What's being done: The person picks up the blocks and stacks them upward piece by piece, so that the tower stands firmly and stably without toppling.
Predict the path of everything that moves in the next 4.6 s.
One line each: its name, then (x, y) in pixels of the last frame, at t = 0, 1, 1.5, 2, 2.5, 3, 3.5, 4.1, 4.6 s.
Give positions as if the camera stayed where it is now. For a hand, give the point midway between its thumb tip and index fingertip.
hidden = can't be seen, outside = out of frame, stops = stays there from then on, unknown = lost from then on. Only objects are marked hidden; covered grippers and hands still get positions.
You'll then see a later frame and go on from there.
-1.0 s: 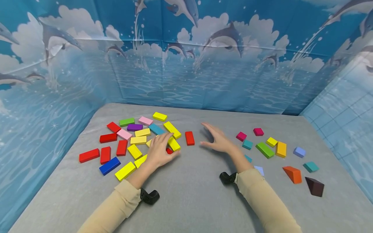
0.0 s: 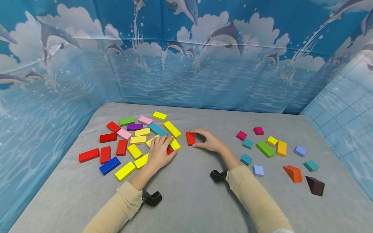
red rectangular block: (191, 138) (223, 154) stops
yellow rectangular block: (175, 144) (213, 154) (216, 155) stops
left hand: (181, 144) (220, 156) (223, 156) (223, 156) (197, 148) (163, 142) (158, 143) (165, 144) (165, 145)
right hand: (197, 139) (230, 156) (230, 158) (230, 158) (218, 151) (186, 153) (171, 156) (168, 156) (172, 155)

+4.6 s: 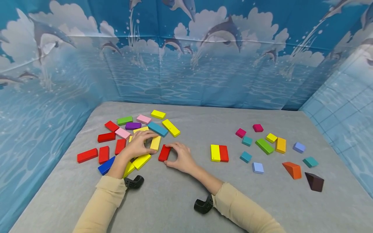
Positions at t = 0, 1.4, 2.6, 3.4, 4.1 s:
red rectangular block: (164, 153) (206, 151) stops
pale yellow rectangular block: (155, 143) (198, 151) stops
left hand: (164, 144) (207, 152) (210, 152) (185, 148) (148, 162)
right hand: (171, 153) (214, 153) (226, 154) stops

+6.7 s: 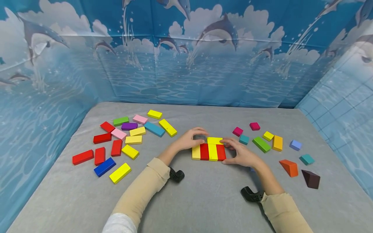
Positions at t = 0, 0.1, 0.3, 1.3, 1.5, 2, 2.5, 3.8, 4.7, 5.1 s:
yellow rectangular block: (130, 151) (130, 151) (130, 151) (131, 152) (136, 149) (175, 138) (195, 137) (200, 140) stops
left hand: (211, 138) (201, 138) (183, 140) (136, 151) (142, 149) (180, 139) (200, 137) (203, 138) (193, 138) (151, 155)

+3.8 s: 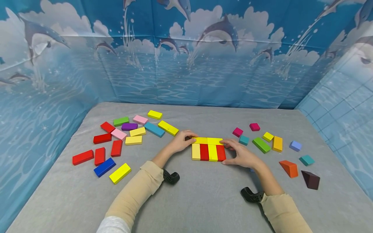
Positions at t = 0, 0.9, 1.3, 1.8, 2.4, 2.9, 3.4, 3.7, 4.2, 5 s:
yellow rectangular block: (120, 173) (120, 173) (120, 173) (120, 173) (165, 157) (204, 159) (217, 164) stops
left hand: (203, 138) (193, 138) (152, 155) (130, 173) (174, 159) (213, 161) (224, 166) (225, 167) (226, 167) (181, 142)

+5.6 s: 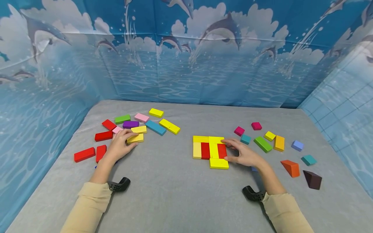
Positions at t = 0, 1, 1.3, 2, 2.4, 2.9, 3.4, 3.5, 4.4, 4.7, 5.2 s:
pale yellow rectangular block: (136, 138) (197, 161) (202, 164) stops
pale yellow rectangular block: (139, 129) (139, 129) (139, 129) (139, 129) (139, 129) (142, 129) (145, 133) (145, 133) (197, 138) (215, 149) (219, 150)
left hand: (143, 139) (204, 162) (210, 165) (210, 164) (191, 140) (153, 129) (154, 132) (153, 132) (206, 141) (222, 151) (226, 153)

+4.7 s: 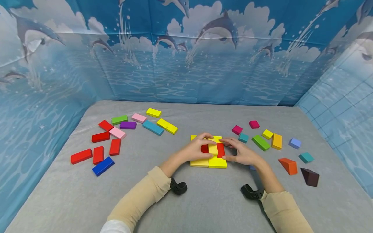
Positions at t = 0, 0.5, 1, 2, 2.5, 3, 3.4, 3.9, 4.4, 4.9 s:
pink rectangular block: (139, 118) (139, 118) (139, 118) (140, 118) (139, 117) (139, 115) (174, 130) (199, 149) stops
left hand: (220, 150) (224, 152) (210, 139) (148, 118) (147, 117) (148, 116) (181, 132) (205, 152) (206, 151) (194, 135)

